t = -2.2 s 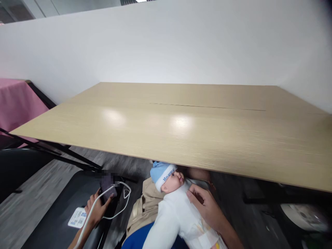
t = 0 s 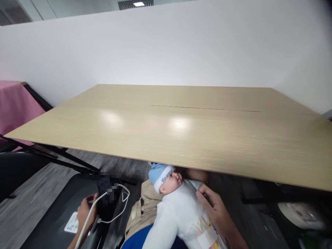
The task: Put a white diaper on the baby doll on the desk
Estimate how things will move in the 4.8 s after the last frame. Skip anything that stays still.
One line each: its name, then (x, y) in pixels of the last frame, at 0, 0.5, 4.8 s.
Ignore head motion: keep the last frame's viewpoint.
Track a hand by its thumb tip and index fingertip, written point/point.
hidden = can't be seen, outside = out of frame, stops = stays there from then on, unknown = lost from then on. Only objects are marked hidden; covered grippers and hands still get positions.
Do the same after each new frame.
baby doll in white outfit and blue hat: (181, 212) (182, 212) (168, 224)
left hand: (98, 195)/(97, 198) outside/(210, 240) (190, 236)/(197, 214)
right hand: (198, 194)/(201, 203) (214, 216)/(207, 210) (181, 201)/(170, 187)

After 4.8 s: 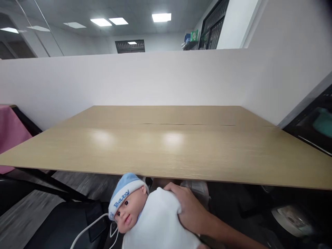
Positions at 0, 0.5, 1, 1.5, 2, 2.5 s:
baby doll in white outfit and blue hat: (163, 235) (199, 214) (191, 189) (178, 152) (174, 127) (173, 120)
left hand: (185, 246)/(190, 221) (154, 195)/(150, 177) (158, 170)/(158, 160) (157, 142)/(153, 139) (159, 123)/(154, 120) (154, 122)/(150, 117)
right hand: (175, 211)/(164, 198) (214, 180)/(208, 165) (216, 172)/(215, 169) (197, 144)/(197, 142) (189, 124)/(192, 122) (189, 123)/(193, 115)

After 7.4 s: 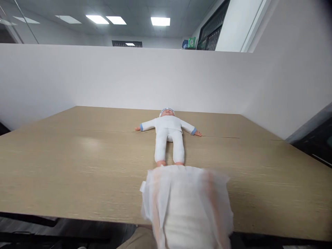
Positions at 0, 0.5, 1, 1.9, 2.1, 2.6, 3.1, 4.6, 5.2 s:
baby doll in white outfit and blue hat: (169, 129) (169, 129) (169, 129) (168, 128) (166, 125) (159, 122) (161, 120) (164, 122) (164, 122)
white diaper with orange print: hidden (169, 223) (169, 226) (169, 212) (167, 206) (167, 163) (165, 150) (164, 148) (166, 147)

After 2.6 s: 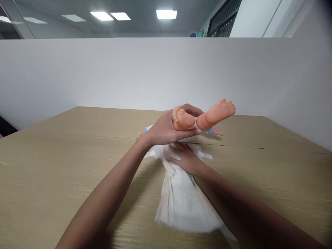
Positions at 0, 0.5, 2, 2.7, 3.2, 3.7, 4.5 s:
baby doll in white outfit and blue hat: (175, 135) (178, 133) (179, 147) stops
white diaper with orange print: (182, 183) (179, 168) (180, 166) (182, 165) (179, 139) (180, 151) (179, 159)
left hand: (200, 133)/(204, 120) (201, 140)/(205, 126) (153, 173)/(169, 171) (167, 173)/(170, 172) (172, 123)/(171, 128) (173, 134)/(172, 138) (201, 148)/(196, 143)
right hand: (169, 155)/(168, 146) (188, 144)/(187, 150) (215, 173)/(200, 175) (203, 176)/(192, 168) (192, 127)/(187, 130) unknown

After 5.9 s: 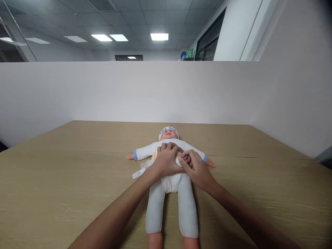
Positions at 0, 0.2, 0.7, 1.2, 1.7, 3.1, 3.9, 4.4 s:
left hand: (186, 170)/(182, 154) (187, 170)/(183, 153) (147, 166)/(144, 163) (145, 156)/(136, 165) (160, 149)/(158, 151) (167, 192)/(160, 194) (166, 189)/(160, 182) (167, 186)/(163, 185)
right hand: (180, 158)/(181, 159) (183, 174)/(179, 158) (175, 162)/(173, 159) (158, 160)/(166, 160) (164, 153)/(169, 160) (178, 197)/(176, 195) (178, 192)/(182, 186) (178, 192)/(179, 195)

